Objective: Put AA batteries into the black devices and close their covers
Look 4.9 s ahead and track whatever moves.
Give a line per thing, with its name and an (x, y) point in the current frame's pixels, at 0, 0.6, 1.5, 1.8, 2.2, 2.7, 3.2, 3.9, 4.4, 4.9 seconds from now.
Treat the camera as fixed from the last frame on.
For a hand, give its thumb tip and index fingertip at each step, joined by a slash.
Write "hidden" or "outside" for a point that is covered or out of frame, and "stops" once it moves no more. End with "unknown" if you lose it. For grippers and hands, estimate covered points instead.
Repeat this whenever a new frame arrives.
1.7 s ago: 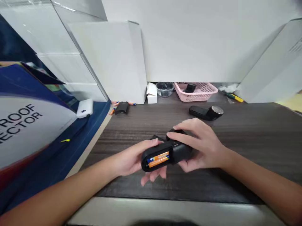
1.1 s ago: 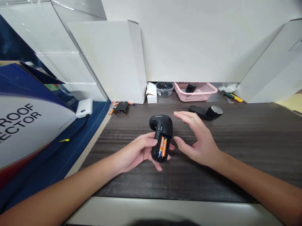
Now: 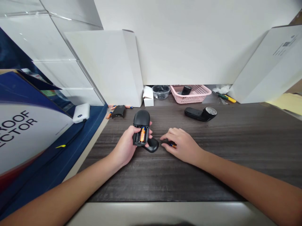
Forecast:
black fabric shaver: (142, 125) (137, 121) (139, 119) (142, 122) (149, 124) (151, 127) (166, 141) (170, 148) (171, 154) (171, 153)
black battery cover: (152, 145) (152, 145) (159, 146) (159, 136) (159, 136) (159, 142) hidden hidden hidden hidden
orange and blue AA battery: (172, 145) (175, 138) (178, 126) stops
orange and blue AA battery: (143, 135) (137, 135) (157, 149) (157, 149) (157, 149) (157, 149) hidden hidden hidden hidden
left hand: (143, 127)/(151, 123) (142, 125)/(146, 120) (142, 125)/(144, 127) (143, 125)/(148, 124) (156, 135)/(156, 128) (158, 137)/(157, 131) (168, 166)/(172, 145) (155, 146)/(154, 122) (157, 154)/(153, 122) (156, 152)/(152, 123)
right hand: (165, 145)/(162, 142) (157, 159)/(149, 143) (161, 152)/(157, 145) (160, 142)/(160, 135) (159, 144)/(161, 135) (156, 157)/(158, 130) (165, 182)/(163, 125) (176, 203)/(171, 121) (179, 212)/(173, 126) (180, 214)/(173, 126)

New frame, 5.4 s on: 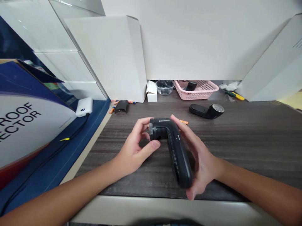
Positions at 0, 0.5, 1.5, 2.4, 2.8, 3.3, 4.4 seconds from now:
black fabric shaver: (175, 146) (176, 150) (169, 141) (171, 136) (166, 139) (166, 141) (163, 133)
black battery cover: hidden hidden hidden (182, 132) (176, 128) (182, 131) (174, 127)
left hand: (158, 141)/(156, 121) (160, 149)/(157, 114) (169, 155)/(156, 114) (163, 142)/(155, 133) (154, 130)/(149, 140) (147, 139)/(151, 137) (162, 144)/(156, 124)
right hand: (186, 212)/(175, 119) (180, 203)/(180, 122) (170, 191)/(176, 119) (207, 124)/(170, 117) (177, 138)/(173, 127) (177, 150)/(176, 131) (172, 134)/(171, 122)

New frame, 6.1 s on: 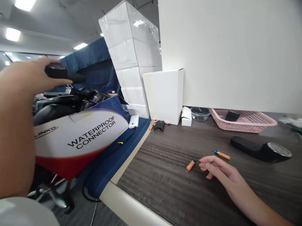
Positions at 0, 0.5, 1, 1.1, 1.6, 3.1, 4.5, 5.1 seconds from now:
black fabric shaver: (259, 149) (259, 149) (259, 149) (259, 149) (255, 145) (216, 161) (215, 157) (216, 156)
right hand: (205, 163)/(200, 164) (205, 164)/(200, 166) (203, 171)/(218, 189) (205, 169)/(222, 187) (262, 151)/(259, 138) (230, 163)/(222, 141) (235, 167)/(232, 142) (230, 170)/(236, 142)

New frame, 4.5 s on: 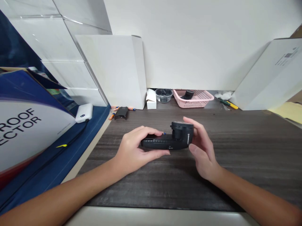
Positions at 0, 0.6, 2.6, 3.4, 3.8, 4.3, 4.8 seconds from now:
black fabric shaver: (169, 141) (172, 139) hidden (278, 115) stops
black fabric shaver: (188, 95) (188, 95) (188, 95) (187, 94) (195, 82) (158, 123) (153, 125)
black battery cover: hidden hidden hidden hidden (188, 90) (173, 108) (151, 133)
left hand: (168, 153)/(162, 136) (166, 148)/(161, 133) (161, 129)/(158, 141) (161, 131)/(158, 143) (161, 127)/(158, 126) (161, 135)/(159, 131) (157, 125)/(156, 126)

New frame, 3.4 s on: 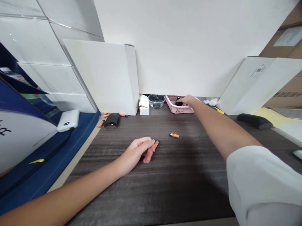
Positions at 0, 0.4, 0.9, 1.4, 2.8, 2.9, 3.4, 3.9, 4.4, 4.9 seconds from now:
orange and blue AA battery: (174, 135) (174, 135) hidden hidden (175, 130) (173, 131) (159, 146) (154, 146) (153, 146) (154, 149)
orange and blue AA battery: (156, 144) (156, 144) (156, 144) (158, 145) (141, 141) (142, 142) (155, 148) (151, 145) hidden hidden
black fabric shaver: (179, 101) (187, 92) (153, 134) (147, 135) (142, 135) (143, 134) (158, 141) (153, 139) stops
black battery cover: hidden (180, 98) (165, 117) (145, 141) (153, 179) stops
left hand: (155, 139)/(152, 152) (155, 135)/(152, 134) (155, 143)/(153, 139) (151, 133)/(149, 134) (147, 131)/(146, 132) (149, 133)/(147, 132) (160, 150)/(159, 141) (160, 154)/(155, 144) (158, 157)/(154, 145) (159, 158)/(157, 144)
right hand: (177, 101)/(182, 102) (184, 93)/(194, 83) (151, 124)/(155, 121) (157, 146)/(156, 146) (173, 130)/(172, 127) (171, 132)/(170, 131) (157, 152)/(155, 153) (159, 150)/(154, 145) (157, 156)/(153, 153) (157, 154)/(154, 156)

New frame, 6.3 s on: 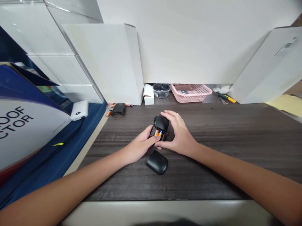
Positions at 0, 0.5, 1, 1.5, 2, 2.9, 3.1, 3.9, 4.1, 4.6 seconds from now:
black fabric shaver: (159, 128) (158, 120) (161, 126) (162, 126) (163, 127) (163, 126) (161, 127) (167, 134) (170, 135) (167, 133)
left hand: (162, 136)/(162, 132) (157, 130)/(158, 119) (164, 140)/(164, 124) (166, 142)/(164, 125) (166, 145)/(163, 128) (166, 143)/(162, 128) (166, 143)/(161, 123) (167, 155)/(162, 128) (166, 157)/(166, 130) (163, 152)/(162, 122)
right hand: (157, 145)/(161, 115) (161, 134)/(168, 109) (162, 132)/(166, 113) (165, 131)/(168, 113) (164, 136)/(166, 110) (164, 132)/(166, 114) (163, 135)/(161, 122) (165, 140)/(173, 109) (168, 138)/(172, 112) (168, 136)/(178, 109)

